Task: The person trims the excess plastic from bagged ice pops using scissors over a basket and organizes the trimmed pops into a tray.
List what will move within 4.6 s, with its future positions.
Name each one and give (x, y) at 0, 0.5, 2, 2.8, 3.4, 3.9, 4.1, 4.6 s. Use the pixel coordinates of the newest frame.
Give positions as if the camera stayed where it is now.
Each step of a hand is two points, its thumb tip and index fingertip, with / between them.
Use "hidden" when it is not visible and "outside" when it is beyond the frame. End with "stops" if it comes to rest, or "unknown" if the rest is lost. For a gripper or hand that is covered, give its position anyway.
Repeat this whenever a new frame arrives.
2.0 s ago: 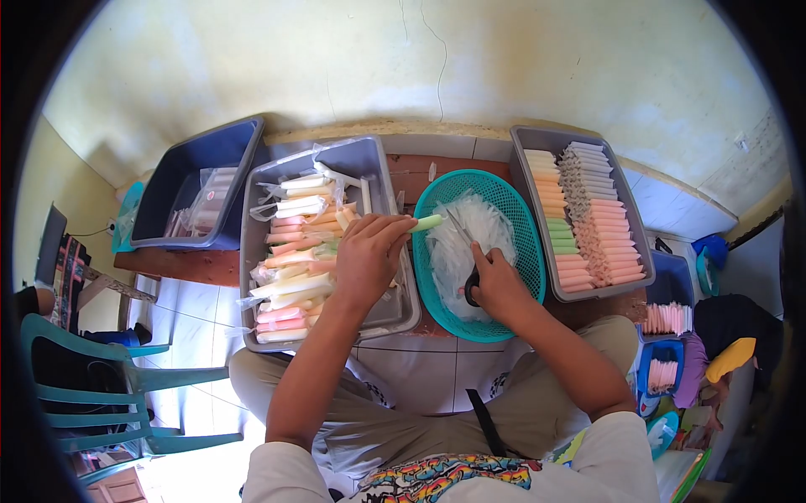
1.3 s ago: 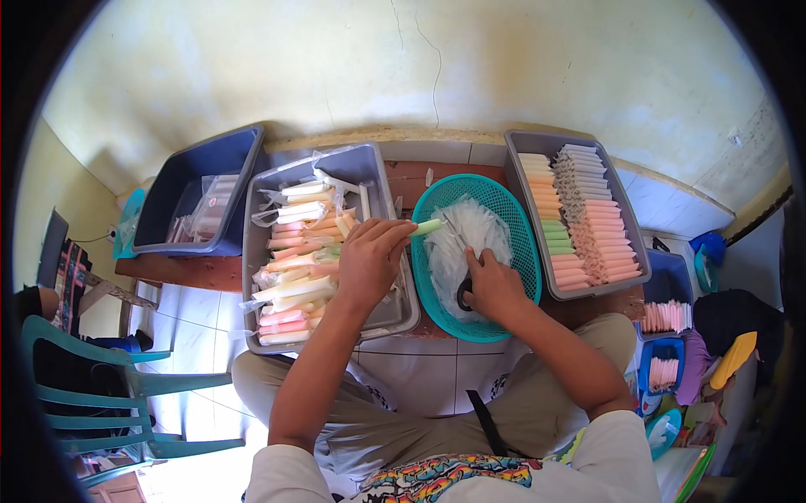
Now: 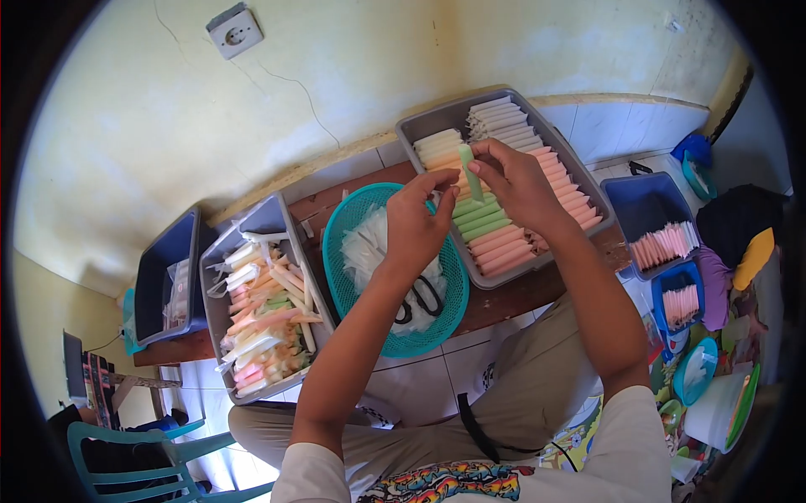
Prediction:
green ice pop: (471, 174) (457, 186) (471, 201) stops
left hand: (455, 191)/(454, 173) (446, 182)/(451, 176) (447, 211)/(451, 213) (453, 222)/(448, 199) (346, 276)/(333, 254) (249, 300)/(241, 286) (238, 299)/(233, 288) (245, 300)/(247, 296)
right hand: (470, 164)/(471, 157) (462, 188)/(460, 178) (498, 201)/(483, 201) (478, 199)/(468, 179) (370, 274)/(352, 246) (270, 296)/(252, 273) (257, 294)/(240, 275) (279, 291)/(275, 282)

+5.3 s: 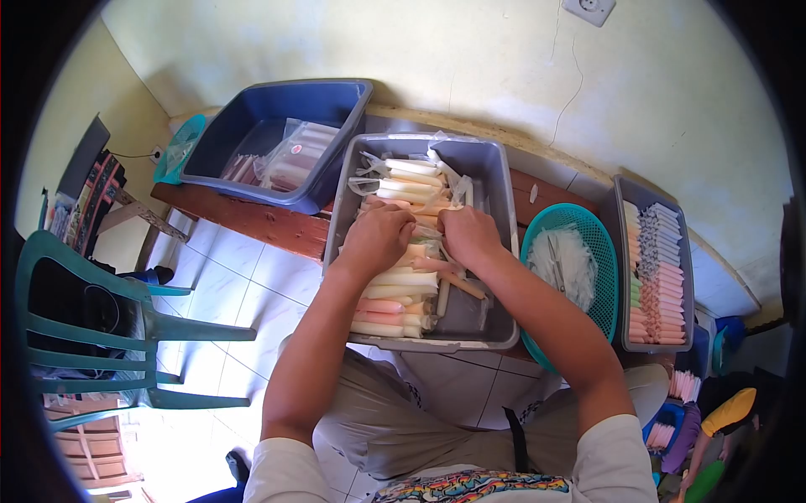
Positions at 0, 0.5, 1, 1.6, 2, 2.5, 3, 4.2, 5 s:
black-handled scissors: (558, 273) (558, 273) (558, 273) (558, 273) (558, 273) (558, 273) (558, 273) (556, 293) (580, 291)
pink ice pop: (422, 216) (421, 216) (414, 213) (407, 203) (464, 231) (554, 256) (567, 256) (549, 247) (537, 232)
left hand: (410, 225)/(409, 224) (411, 221)/(410, 217) (420, 221)/(415, 209) (423, 211)/(418, 193) (469, 244)/(476, 223) (552, 267)/(570, 251) (560, 264)/(579, 249) (547, 258)/(563, 239) (539, 240)/(546, 219)
right hand: (450, 239)/(446, 229) (444, 219)/(440, 211) (443, 203)/(443, 195) (457, 192)/(457, 185) (524, 231)/(522, 219) (605, 265)/(608, 253) (613, 265)/(615, 254) (547, 325)/(567, 284) (563, 339)/(583, 281)

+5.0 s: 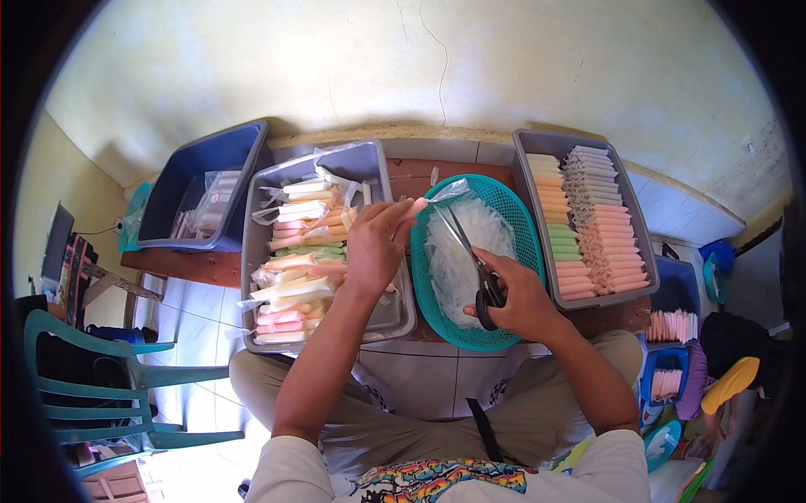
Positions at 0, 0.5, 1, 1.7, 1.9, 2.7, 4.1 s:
pink ice pop: (407, 214) (422, 222) (424, 224) (422, 226) (422, 225) (428, 222) (585, 228)
left hand: (413, 221)/(412, 199) (423, 232)/(427, 210) (427, 235)/(438, 214) (424, 237)/(435, 216) (423, 235)/(435, 214) (429, 232)/(436, 208) (583, 230)/(571, 207)
right hand: (466, 314)/(477, 249) (459, 310)/(467, 240) (455, 307)/(469, 242) (457, 307)/(467, 251) (458, 303)/(470, 246) (467, 295)/(482, 246) (591, 240)/(589, 232)

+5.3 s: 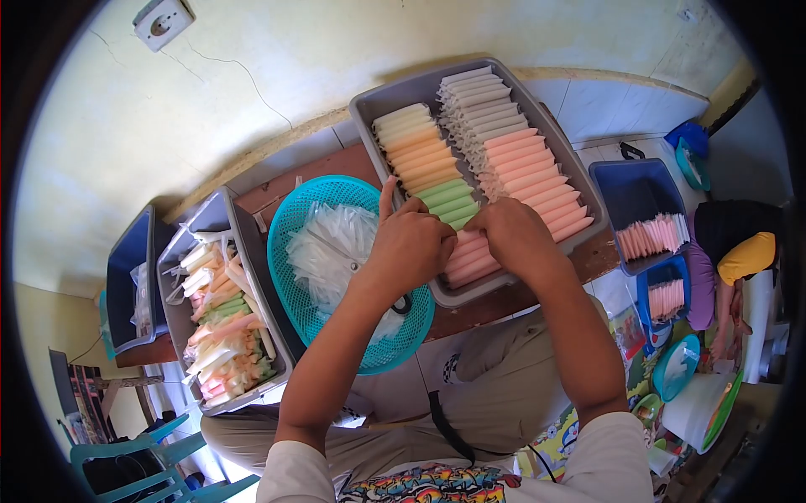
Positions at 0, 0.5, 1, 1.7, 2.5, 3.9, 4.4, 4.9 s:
pink ice pop: hidden hidden hidden hidden hidden (203, 306) (191, 305) (188, 313)
left hand: (446, 241)/(445, 239) (444, 245)/(443, 245) (447, 240)/(444, 239) (444, 233)/(448, 225) (299, 290)/(290, 275) (202, 314)/(198, 307) (194, 311)/(189, 303) (195, 319)/(185, 308)
right hand: (484, 228)/(473, 227) (487, 228)/(477, 228) (482, 231)/(481, 229) (480, 221)/(479, 209) (336, 287)/(316, 255) (210, 302)/(206, 299) (196, 297)/(191, 294) (202, 298)/(193, 293)

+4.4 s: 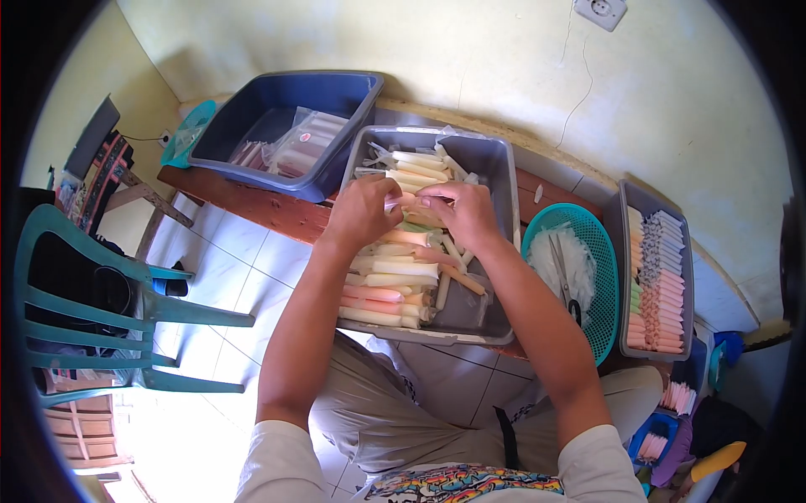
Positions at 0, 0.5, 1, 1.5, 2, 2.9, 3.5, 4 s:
black-handled scissors: (564, 280) (564, 280) (564, 280) (564, 280) (562, 295) (571, 291) (572, 299) (573, 299)
pink ice pop: (403, 201) (452, 214) (551, 265) (563, 263) (555, 257) stops
left hand: (394, 208)/(394, 196) (449, 225)/(457, 207) (542, 276)/(563, 260) (556, 270)/(580, 261) (548, 266)/(570, 253) (543, 259)/(565, 244) (545, 260)/(568, 249) (544, 261)/(567, 252)
right hand: (426, 201)/(421, 194) (490, 219)/(486, 206) (588, 271)/(588, 259) (602, 274)/(601, 263) (564, 316)/(578, 283) (568, 333)/(581, 287) (561, 348)/(580, 283) (560, 343)/(577, 282)

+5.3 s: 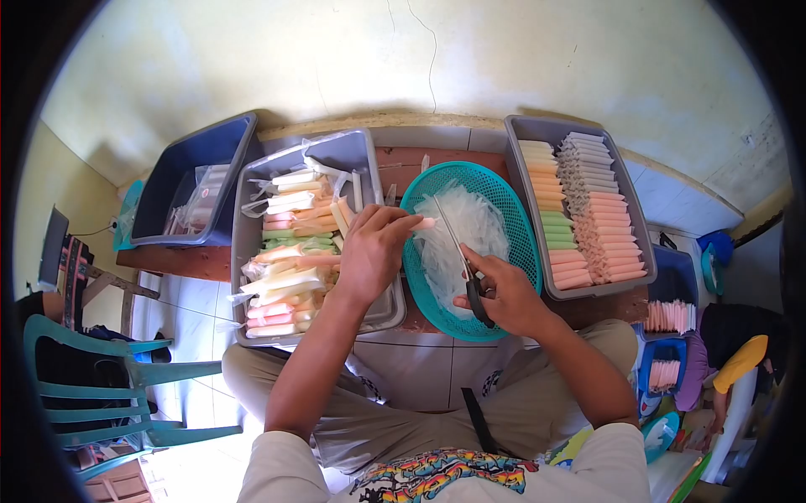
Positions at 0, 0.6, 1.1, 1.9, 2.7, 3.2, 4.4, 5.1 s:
black-handled scissors: (467, 265) (469, 247) (465, 254) (472, 266) stops
pink ice pop: (412, 225) (416, 221) (419, 222) (497, 221) (571, 229) (566, 250) (566, 253) (574, 251)
left hand: (407, 233)/(423, 218) (408, 231)/(422, 209) (410, 233)/(426, 209) (492, 234)/(493, 179) (554, 229)/(561, 219) (555, 248)/(548, 250) (556, 254)/(545, 255) (561, 246)/(562, 243)
right hand: (455, 306)/(460, 245) (460, 285)/(470, 233) (462, 290)/(464, 239) (494, 259)/(497, 230) (585, 237)/(582, 231) (579, 246)/(571, 243) (583, 254)/(573, 248) (591, 238)/(583, 227)

